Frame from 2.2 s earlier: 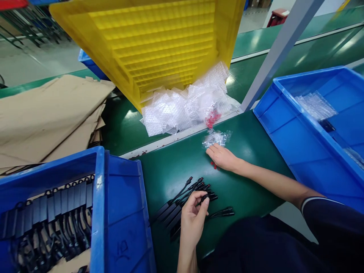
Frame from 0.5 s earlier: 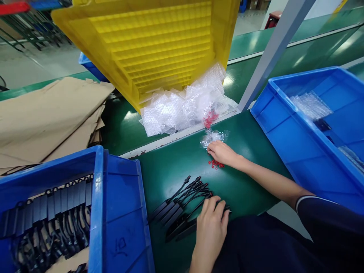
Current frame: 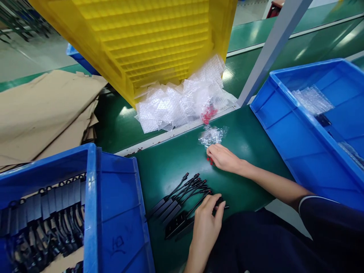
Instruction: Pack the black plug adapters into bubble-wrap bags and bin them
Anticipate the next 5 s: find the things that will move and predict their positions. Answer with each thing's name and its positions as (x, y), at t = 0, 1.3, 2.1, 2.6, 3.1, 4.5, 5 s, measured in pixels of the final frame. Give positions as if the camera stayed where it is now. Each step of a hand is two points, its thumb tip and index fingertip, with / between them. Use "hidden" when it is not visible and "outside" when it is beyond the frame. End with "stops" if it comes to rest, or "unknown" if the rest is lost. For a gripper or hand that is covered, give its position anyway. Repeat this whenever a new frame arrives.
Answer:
black plug adapter: (187, 229) (186, 237) (190, 243) (189, 252) (189, 236) (169, 252) (167, 254)
black plug adapter: (172, 215) (172, 215) (172, 215) (172, 215) (172, 215) (172, 215) (164, 219)
black plug adapter: (164, 208) (164, 208) (164, 208) (164, 208) (164, 208) (164, 208) (154, 203)
black plug adapter: (158, 206) (158, 206) (158, 206) (158, 206) (158, 206) (158, 206) (150, 193)
left hand: (222, 203)/(223, 198) (214, 196)/(215, 194) (187, 248)/(184, 238) (179, 240)/(175, 230) (180, 223)/(187, 209) (177, 235)/(199, 226) (180, 235)/(203, 228)
right hand: (211, 155)/(209, 159) (217, 198)/(214, 201) (220, 203)/(219, 204) (210, 229)/(208, 236) (208, 214)/(195, 218) (159, 201)/(152, 175) (164, 226)/(148, 204)

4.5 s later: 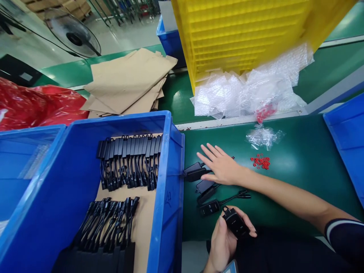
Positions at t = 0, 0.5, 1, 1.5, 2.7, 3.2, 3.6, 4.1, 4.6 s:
black plug adapter: (235, 224) (238, 224) (238, 230) (240, 232) (246, 220) (254, 218) (257, 220) (266, 236) (277, 263)
black plug adapter: (193, 169) (191, 168) (189, 163) (201, 157) stops
left hand: (219, 214)/(241, 216) (223, 215)/(246, 220) (224, 221)/(249, 228) (225, 225)/(249, 228) (230, 212)/(248, 214) (245, 215)/(253, 204) (252, 220)/(260, 207) (262, 236)/(269, 223) (265, 255)/(274, 237)
right hand: (200, 178)/(197, 154) (199, 201)/(189, 176) (195, 175)/(188, 164) (216, 194)/(213, 188) (258, 209)/(246, 210) (262, 209)/(251, 210) (268, 217)/(257, 216) (276, 229)/(266, 228) (293, 253)/(283, 256)

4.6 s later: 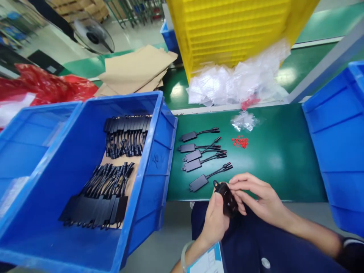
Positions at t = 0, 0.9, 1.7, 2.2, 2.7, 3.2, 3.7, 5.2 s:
black plug adapter: (226, 199) (239, 184) (238, 178) (213, 160) (208, 148) (217, 142) (219, 141) (251, 122)
black plug adapter: (199, 184) (199, 184) (199, 184) (199, 184) (199, 184) (198, 182) hidden (196, 159)
black plug adapter: (193, 165) (193, 165) (193, 165) (193, 165) (193, 165) (193, 165) hidden (191, 151)
left hand: (218, 191)/(232, 187) (221, 186)/(229, 180) (220, 181)/(230, 181) (190, 166)/(203, 162) (192, 154)/(204, 150) (201, 180)/(186, 160) unknown
right hand: (239, 192)/(231, 192) (243, 186)/(232, 184) (243, 182)/(242, 191) (251, 116)/(249, 116) (222, 178)/(218, 173) (232, 158)/(227, 167) (233, 158)/(226, 166) (251, 146)/(241, 153)

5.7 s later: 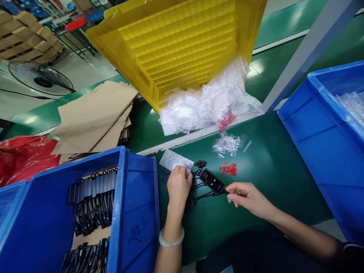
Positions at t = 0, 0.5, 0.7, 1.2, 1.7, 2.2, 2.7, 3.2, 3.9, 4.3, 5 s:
black plug adapter: (213, 182) (209, 180) (207, 179) (202, 176) (215, 202) (260, 183) (298, 152) (307, 160) stops
black plug adapter: (189, 203) (189, 203) (189, 203) (189, 203) (189, 203) (189, 203) (179, 220) (161, 249) (197, 224) (197, 224) (196, 229)
bubble-wrap bag: (176, 162) (176, 163) (180, 166) (197, 171) (212, 199) (257, 180) (295, 148) (304, 157) stops
left hand: (187, 172)/(188, 172) (185, 172)/(187, 174) (186, 174)/(187, 175) (206, 191)/(209, 195) (211, 206)/(213, 196) (207, 215)/(201, 205) unknown
right hand: (226, 196)/(225, 197) (224, 194)/(221, 195) (222, 193)/(218, 193) (222, 193)/(220, 187) (244, 197)/(228, 189) (273, 184)/(273, 186) (299, 158)/(294, 151) (247, 172)/(240, 169) (205, 222)/(193, 219) (203, 223)/(194, 222) (204, 228)/(192, 226)

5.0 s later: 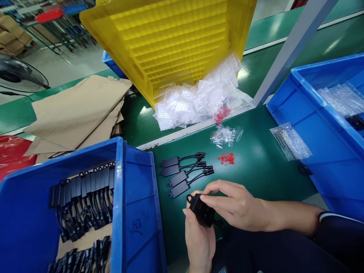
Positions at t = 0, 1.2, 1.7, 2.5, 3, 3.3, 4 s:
black plug adapter: (202, 210) (186, 208) (190, 182) (217, 147) (212, 155) (205, 168) (200, 191)
bubble-wrap bag: hidden hidden hidden (166, 115) (160, 159) (177, 173) (174, 181)
left hand: (184, 209)/(198, 195) (162, 204)/(181, 194) (173, 179)/(184, 172) (168, 127)/(170, 129) (157, 178)/(152, 181) (180, 198)/(176, 200) (186, 190)/(186, 193)
right hand: (213, 203)/(200, 203) (227, 132)/(226, 134) (216, 188)/(211, 196) (231, 163)/(223, 174) (228, 171)/(221, 181) (224, 181)/(219, 191) (222, 198)/(228, 211)

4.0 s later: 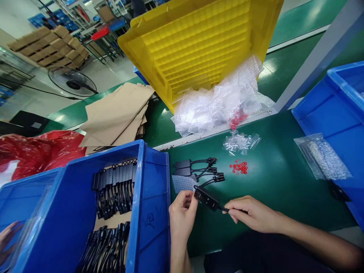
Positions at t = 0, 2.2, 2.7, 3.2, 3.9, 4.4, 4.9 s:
black plug adapter: (207, 199) (313, 150) (321, 161) stops
black plug adapter: hidden hidden (206, 203) (212, 207) (208, 210) (213, 212) (198, 207)
bubble-wrap bag: (184, 184) (311, 146) (318, 157) stops
right hand: (229, 210)/(235, 224) (309, 158)/(309, 145) (234, 202)/(226, 204) (222, 201)/(212, 198) (220, 216)/(213, 221) (218, 199)/(216, 206) (240, 141)/(239, 142)

